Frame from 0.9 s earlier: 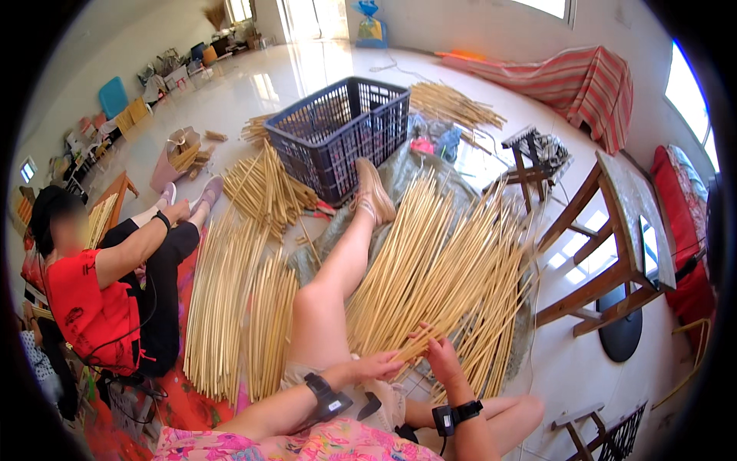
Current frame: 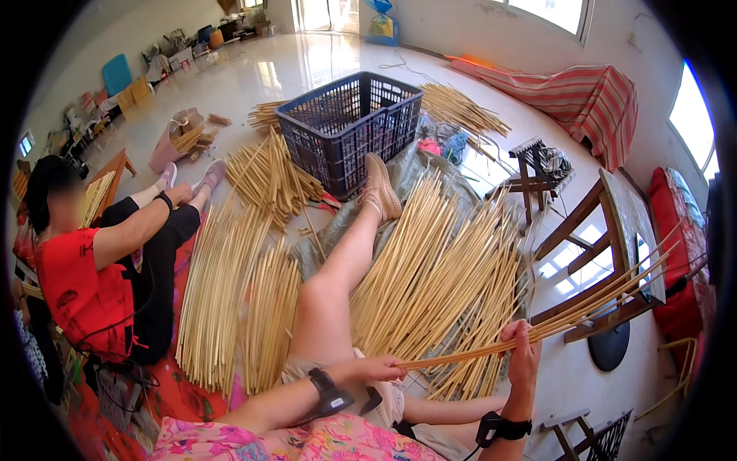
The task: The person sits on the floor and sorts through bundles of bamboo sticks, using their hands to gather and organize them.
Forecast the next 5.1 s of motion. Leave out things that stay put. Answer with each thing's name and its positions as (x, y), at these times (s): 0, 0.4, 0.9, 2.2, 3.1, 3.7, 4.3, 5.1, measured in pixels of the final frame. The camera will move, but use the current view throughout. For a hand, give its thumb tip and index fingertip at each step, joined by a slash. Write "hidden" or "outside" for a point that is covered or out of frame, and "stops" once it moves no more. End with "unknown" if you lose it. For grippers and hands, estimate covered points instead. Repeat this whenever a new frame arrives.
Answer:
small bunch of long bamboo sticks: (544, 330) (537, 341) (526, 360) hidden (648, 399) (643, 382) (598, 279) (512, 121)
left hand: (406, 376)/(403, 380) (403, 358)/(409, 341) (405, 345)/(412, 348) (267, 298)/(290, 292) (343, 326)/(352, 322) (297, 330)/(302, 325) (214, 385)/(208, 380) (228, 426)/(206, 436)
right hand: (526, 320)/(510, 337) (518, 329)/(501, 345) (475, 345)/(464, 354) (656, 403)/(641, 408) (612, 406)/(598, 410) (619, 385)/(604, 387) (579, 307)/(572, 319) (535, 159)/(540, 175)

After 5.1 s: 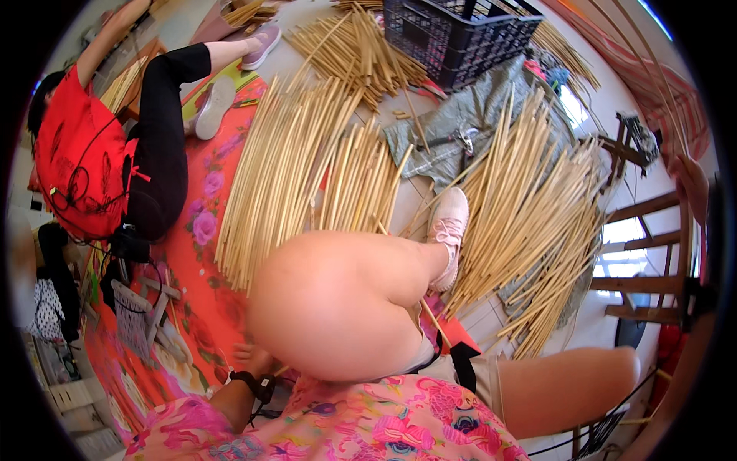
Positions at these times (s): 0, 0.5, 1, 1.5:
small bunch of long bamboo sticks: (674, 121) hidden (631, 60) (596, 89)
left hand: (269, 329)/(241, 340) (281, 332)/(240, 339) (280, 340)/(240, 343) (275, 352)/(253, 355)
right hand: (681, 165)/(678, 179) (647, 74)/(644, 92) (622, 78)/(621, 91) (592, 104)/(589, 114)

